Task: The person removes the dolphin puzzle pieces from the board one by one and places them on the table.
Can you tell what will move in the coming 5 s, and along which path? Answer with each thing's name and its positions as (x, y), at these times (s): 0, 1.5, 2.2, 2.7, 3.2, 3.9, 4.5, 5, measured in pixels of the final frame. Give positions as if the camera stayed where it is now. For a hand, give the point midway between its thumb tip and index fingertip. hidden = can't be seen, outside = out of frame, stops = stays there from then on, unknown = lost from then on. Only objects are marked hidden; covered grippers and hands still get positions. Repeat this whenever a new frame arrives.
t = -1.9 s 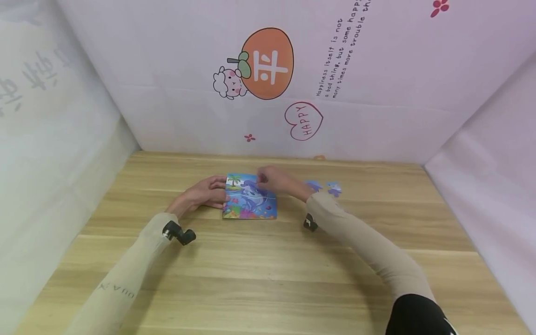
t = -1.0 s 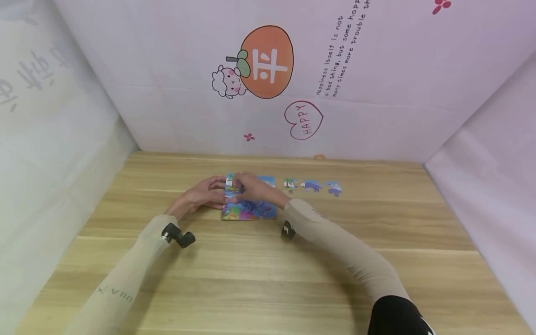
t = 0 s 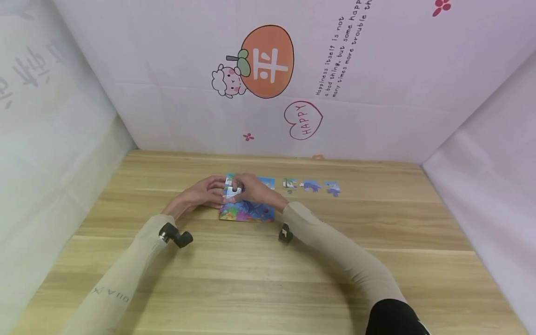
blue puzzle piece with waves: (232, 193) (233, 194) (245, 185) (262, 184) (279, 183) (293, 194) (293, 200) (290, 200)
right hand: (237, 196) (240, 193) (246, 186) (267, 183) (286, 182) (300, 190) (301, 195) (301, 197)

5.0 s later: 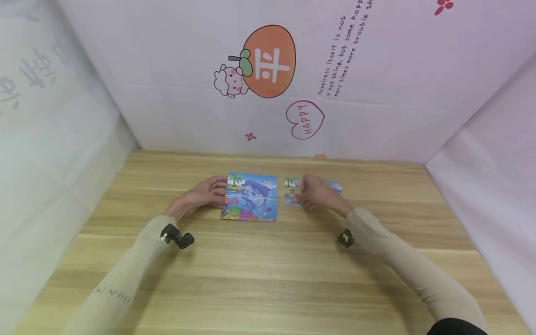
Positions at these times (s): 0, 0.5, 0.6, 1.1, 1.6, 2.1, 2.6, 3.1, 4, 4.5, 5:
right hand: (302, 197) (304, 198) (304, 198) (303, 197) (302, 195) (290, 191) (259, 191) (249, 195) stops

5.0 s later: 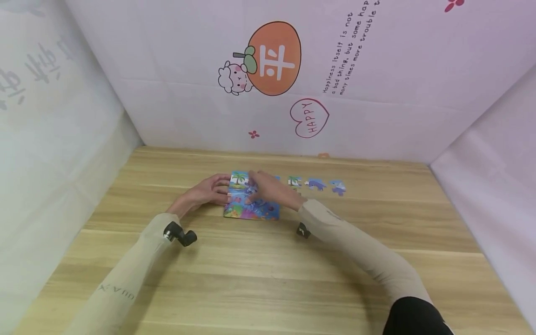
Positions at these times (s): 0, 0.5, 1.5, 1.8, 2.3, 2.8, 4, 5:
puzzle piece with dolphin face: (250, 192) (253, 190) (264, 188) (274, 189) (293, 191) (312, 196) (318, 201) (317, 203)
right hand: (252, 195) (259, 188) (271, 183) (280, 183) (298, 185) (320, 190) (328, 199) (328, 187)

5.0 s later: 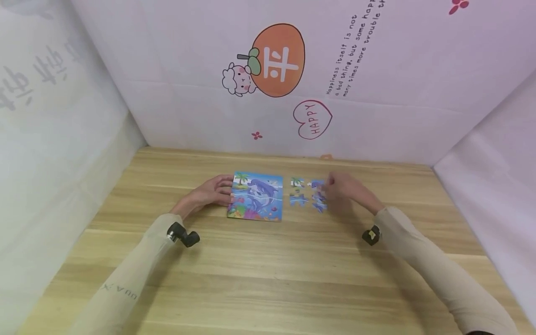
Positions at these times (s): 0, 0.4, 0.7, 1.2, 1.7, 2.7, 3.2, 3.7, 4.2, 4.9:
right hand: (331, 189) (323, 185) (304, 188) (288, 192) (279, 193) (275, 201) (275, 203) (278, 205) (278, 207) (273, 206)

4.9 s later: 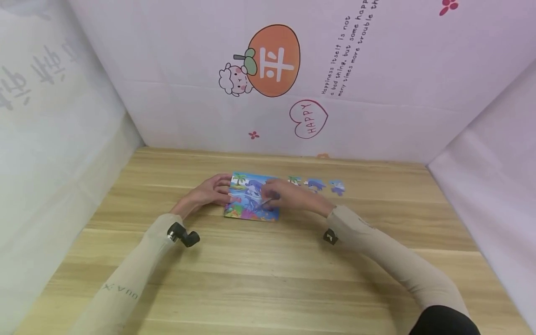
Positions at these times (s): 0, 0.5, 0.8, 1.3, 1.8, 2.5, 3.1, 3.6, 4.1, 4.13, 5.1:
puzzle piece with dolphin body: (263, 202) (272, 196) (288, 191) (314, 189) (332, 195) (341, 203) stops
right hand: (270, 205) (282, 190) (298, 186) (323, 183) (343, 191) (352, 200) (349, 195) (313, 191) (260, 208) (257, 209) (237, 213)

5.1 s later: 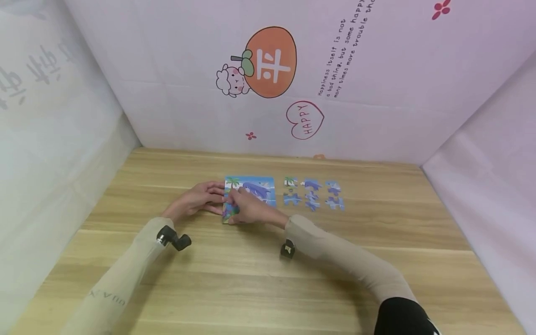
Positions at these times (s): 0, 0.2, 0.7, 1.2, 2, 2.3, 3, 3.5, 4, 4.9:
corner puzzle piece with coral: (229, 214) (228, 213) (229, 212) (232, 207) (236, 206) (252, 206) (283, 209) (294, 218) stops
right hand: (234, 213) (234, 214) (234, 210) (236, 209) (241, 205) (254, 204) (289, 204) (303, 215) (304, 215) (298, 207)

